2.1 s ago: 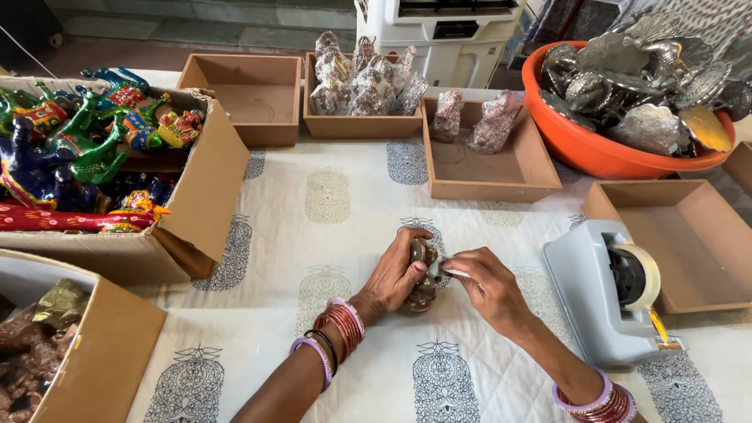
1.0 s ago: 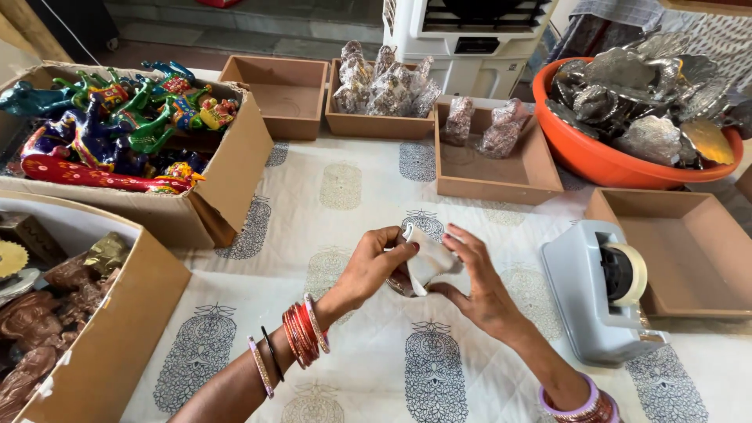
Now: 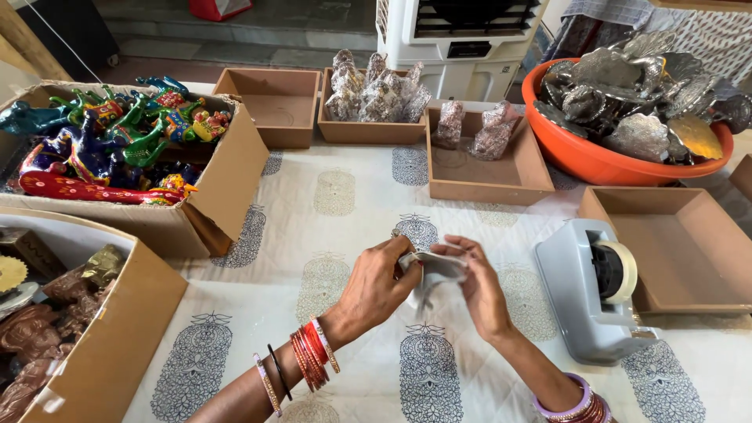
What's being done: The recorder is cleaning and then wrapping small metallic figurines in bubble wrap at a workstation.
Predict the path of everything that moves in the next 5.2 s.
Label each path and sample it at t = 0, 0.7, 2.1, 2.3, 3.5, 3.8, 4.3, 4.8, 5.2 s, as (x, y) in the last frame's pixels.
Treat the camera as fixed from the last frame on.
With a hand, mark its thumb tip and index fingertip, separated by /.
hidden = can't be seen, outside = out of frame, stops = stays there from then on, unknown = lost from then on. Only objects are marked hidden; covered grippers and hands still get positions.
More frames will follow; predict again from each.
white cleaning cloth: (432, 275) (439, 298) (396, 285) (415, 288) (398, 290) (402, 289) (391, 292) (382, 326) (412, 290)
left hand: (412, 264)/(406, 264) (407, 286)/(404, 269) (354, 271)/(359, 263) (373, 278)/(378, 267) (368, 270)/(371, 264) (360, 269)/(363, 264) (353, 265)/(355, 260) (372, 289)/(378, 282) (369, 279)/(371, 273)
right hand: (469, 258)/(447, 240) (449, 276)/(450, 256) (430, 270)/(419, 255) (441, 268)/(427, 257) (444, 277)/(425, 262) (435, 273)/(427, 262) (434, 245)/(430, 240) (398, 317)/(388, 273) (429, 273)/(426, 261)

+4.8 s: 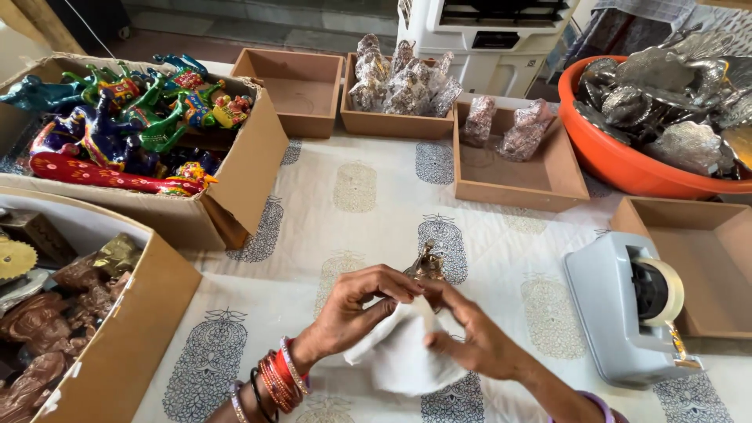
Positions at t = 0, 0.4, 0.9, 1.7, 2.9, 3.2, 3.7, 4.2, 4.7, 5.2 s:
white cleaning cloth: (408, 349) (438, 306) (426, 294) (434, 294) (420, 304) (431, 307) (466, 291) (437, 283) (441, 281) (452, 280)
left hand: (399, 307)/(406, 301) (392, 291)/(394, 285) (388, 293)/(392, 286) (387, 288)/(400, 278) (374, 295)/(380, 288) (384, 292)/(393, 284) (478, 259)/(451, 261) (408, 281)/(394, 283) (423, 270)/(409, 273) (429, 263)/(414, 271)
right hand: (427, 341)/(415, 288) (457, 289)/(454, 275) (431, 274)/(426, 256) (441, 268)/(442, 253) (444, 302)/(440, 292) (466, 287)/(467, 276) (458, 279)/(451, 268) (448, 261)/(436, 250) (436, 264)/(426, 252) (434, 265)/(427, 263)

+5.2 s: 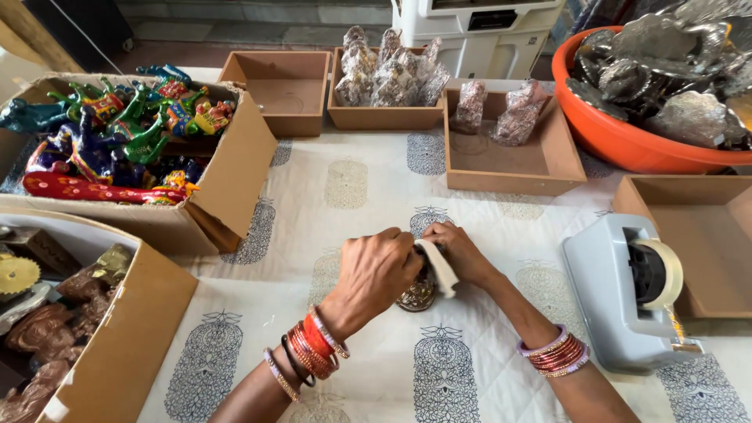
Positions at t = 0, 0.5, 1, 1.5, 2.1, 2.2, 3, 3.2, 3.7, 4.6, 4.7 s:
bronze metallic deity figurine: (418, 287) (418, 287) (418, 287) (418, 287) (411, 256) (412, 251) (402, 246) (400, 246) (391, 234) (389, 222) (386, 222)
white cleaning cloth: (439, 267) (425, 271) (419, 254) (478, 255) (426, 255) (429, 251) (423, 272) (421, 270) (416, 247) (411, 216) (408, 214)
left hand: (410, 252)/(396, 260) (402, 266)/(385, 274) (391, 286)/(379, 290) (392, 295)/(371, 272) (405, 263)/(425, 234) (404, 263)/(423, 232) (405, 262)/(419, 229) (408, 260)/(422, 229) (407, 245)/(417, 220) (397, 226)/(406, 210) (395, 229)/(404, 209)
right hand: (425, 252)/(418, 251) (421, 252)/(412, 246) (441, 223)/(430, 214) (496, 225)/(492, 216) (421, 272)/(431, 234) (428, 269)/(432, 230) (428, 296)/(428, 260) (425, 306)/(422, 261) (426, 269)/(427, 225) (398, 246)/(413, 204) (400, 240)/(412, 200)

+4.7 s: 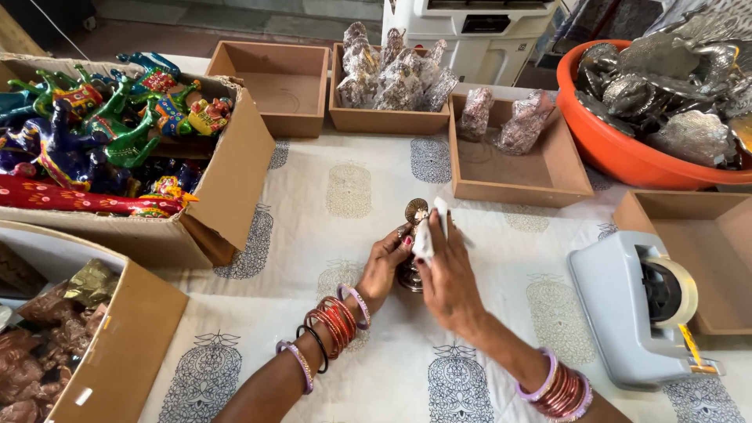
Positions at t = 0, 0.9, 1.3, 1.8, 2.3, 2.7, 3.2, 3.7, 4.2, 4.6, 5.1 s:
bronze metallic deity figurine: (412, 244) (421, 240) (420, 249) (427, 250) (428, 248) (429, 247) (432, 252) (434, 254) (436, 255) (438, 257) (433, 253)
white cleaning cloth: (429, 233) (427, 256) (418, 244) (451, 263) (442, 260) (439, 262) (445, 262) (443, 262) (453, 256) stops
left hand: (411, 245)/(418, 224) (413, 237)/(424, 226) (409, 244)/(427, 231) (417, 242)/(431, 231) (417, 242)/(428, 230) (418, 240)/(430, 235) (420, 247)/(428, 234) (423, 249)/(433, 243) (426, 252)/(428, 235) (429, 257)/(427, 235) (419, 249)/(423, 233)
right hand: (420, 259)/(434, 218) (431, 287)/(423, 246) (428, 275)/(421, 231) (470, 281)/(483, 263) (466, 276)/(447, 260) (449, 270)/(443, 258) (460, 265)/(453, 255) (451, 270)/(451, 258) (462, 270)/(461, 259) (461, 269)/(459, 259) (456, 273)/(457, 262)

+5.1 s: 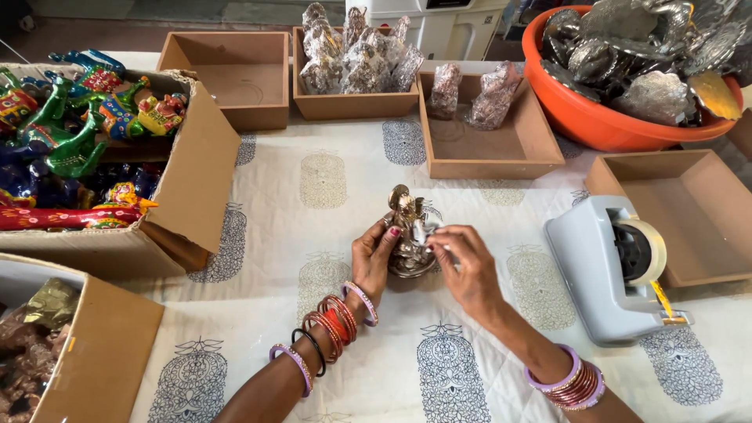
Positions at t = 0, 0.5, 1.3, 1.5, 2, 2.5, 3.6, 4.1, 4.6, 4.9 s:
bronze metallic deity figurine: (409, 234) (401, 231) (399, 226) (396, 224) (399, 224) (400, 224) (397, 229) (404, 236) stops
white cleaning cloth: (425, 236) (415, 242) (428, 229) (409, 247) (403, 257) (407, 257) (419, 242) (413, 248) (422, 240) (436, 248)
left hand: (395, 231)/(398, 215) (389, 228)/(395, 216) (383, 225)/(385, 211) (383, 225)/(385, 210) (384, 227)/(386, 212) (385, 227)/(388, 212) (379, 227)/(385, 217) (391, 231)/(398, 221) stops
right hand: (433, 251)/(433, 240) (430, 263)/(427, 254) (436, 253)/(431, 247) (431, 262)/(421, 256) (423, 274)/(412, 264) (419, 274)/(409, 267) (435, 267)/(420, 258) (429, 269)/(418, 262) (428, 255)/(425, 244) (434, 253)/(432, 246)

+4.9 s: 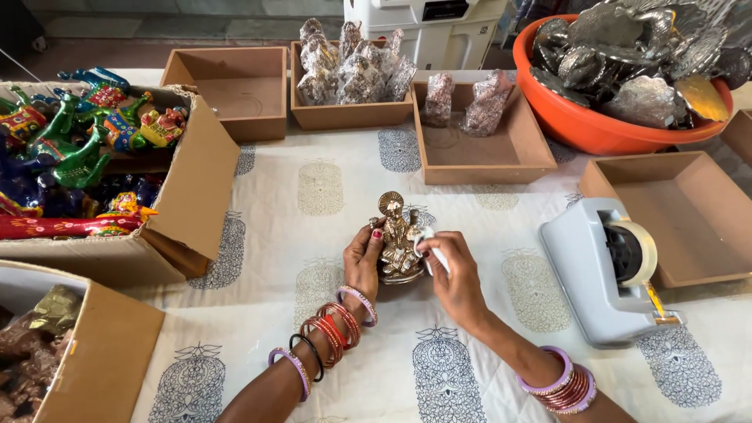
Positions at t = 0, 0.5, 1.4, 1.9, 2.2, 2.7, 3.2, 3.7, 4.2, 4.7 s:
white cleaning cloth: (428, 248) (405, 247) (414, 251) (417, 251) (418, 252) (423, 246) (424, 248) (435, 241) (422, 265) (415, 263)
left hand: (379, 233)/(385, 218) (374, 233)/(380, 220) (364, 234)/(373, 226) (361, 241)/(366, 227) (370, 243)/(373, 228) (383, 248)/(389, 230) (380, 248)/(385, 233) (374, 249)/(377, 231) (381, 247)/(388, 232) (378, 247)/(386, 230)
right hand: (426, 253)/(423, 246) (422, 265)/(414, 256) (426, 267)/(415, 256) (431, 272)/(420, 257) (414, 272)/(414, 262) (429, 258)/(428, 244) (427, 259)/(425, 246) (439, 251)/(439, 235) (422, 284)/(408, 277) (423, 284)/(408, 274)

